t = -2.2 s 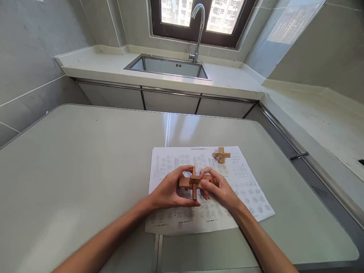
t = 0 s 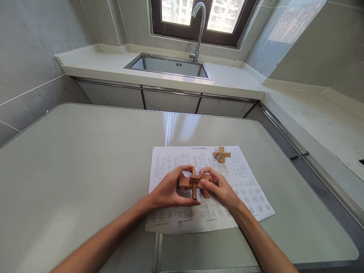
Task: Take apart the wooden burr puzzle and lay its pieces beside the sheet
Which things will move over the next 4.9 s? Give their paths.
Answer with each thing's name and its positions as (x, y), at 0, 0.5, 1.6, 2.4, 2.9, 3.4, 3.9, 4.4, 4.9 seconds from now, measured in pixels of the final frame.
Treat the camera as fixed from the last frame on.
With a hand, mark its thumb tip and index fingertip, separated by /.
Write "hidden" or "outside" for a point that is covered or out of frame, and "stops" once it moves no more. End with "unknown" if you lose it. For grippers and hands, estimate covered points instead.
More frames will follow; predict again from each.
wooden puzzle piece with side notch: (195, 187) (192, 186) (192, 189) (194, 191) (189, 188) (187, 185) (190, 184) (182, 170) (182, 171)
wooden puzzle piece with cross notch: (193, 182) (190, 181) (190, 184) (190, 186) (184, 182) (185, 182) (191, 185) (201, 173) (192, 182)
wooden puzzle piece with closed slot: (196, 180) (195, 181) (197, 184) (198, 188) (191, 184) (188, 184) (192, 186) (182, 173) (183, 173)
left hand: (198, 206)/(195, 169) (198, 206)/(194, 170) (198, 211)/(195, 169) (197, 213)/(197, 171) (194, 207)/(194, 168) (194, 203)/(191, 171) (195, 195)/(196, 167) (188, 181)/(181, 154) (190, 184)/(181, 158)
right hand: (201, 181)/(200, 179) (199, 184)/(195, 181) (200, 184)/(195, 193) (202, 185)/(199, 195) (210, 179)/(194, 177) (196, 187)/(193, 187) (194, 204)/(193, 168) (195, 183)/(205, 160) (188, 189)/(187, 173)

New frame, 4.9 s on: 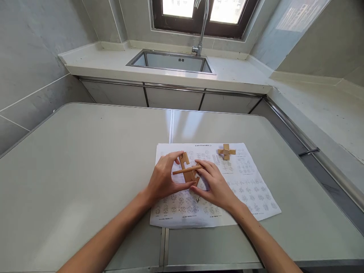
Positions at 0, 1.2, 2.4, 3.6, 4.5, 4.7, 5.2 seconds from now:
wooden puzzle piece with side notch: (187, 168) (187, 170) (185, 168) (186, 172) hidden hidden (162, 160)
wooden puzzle piece with cross notch: (196, 179) (195, 174) (195, 174) (195, 174) (186, 179) (184, 179) (167, 156)
wooden puzzle piece with closed slot: (187, 170) (190, 181) (214, 181) (204, 179) (193, 177) (191, 175) (171, 154)
left hand: (194, 181)/(185, 155) (194, 186)/(198, 167) (181, 168)/(187, 164) (186, 172)/(178, 181) (198, 196)/(196, 165) (194, 185)/(195, 164) (176, 160)/(172, 147)
right hand: (192, 186)/(191, 170) (201, 181)/(198, 181) (219, 169)/(213, 172) (208, 167)/(206, 170) (202, 172)/(198, 169) stops

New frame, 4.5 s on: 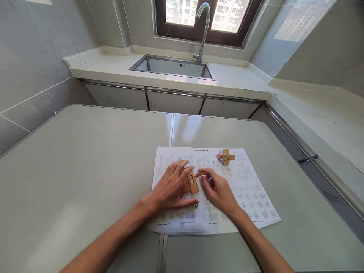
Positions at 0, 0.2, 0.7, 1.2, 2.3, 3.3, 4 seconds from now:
wooden puzzle piece with side notch: hidden hidden (163, 163) (153, 156) (156, 159) stops
wooden puzzle piece with cross notch: (186, 184) (185, 184) (167, 160) (162, 156) stops
wooden puzzle piece with closed slot: (193, 182) (191, 180) (171, 157) (171, 155) stops
left hand: (198, 202)/(197, 170) (194, 190)/(195, 169) (176, 164)/(172, 151) (179, 166)/(179, 153) (195, 194)/(208, 180) stops

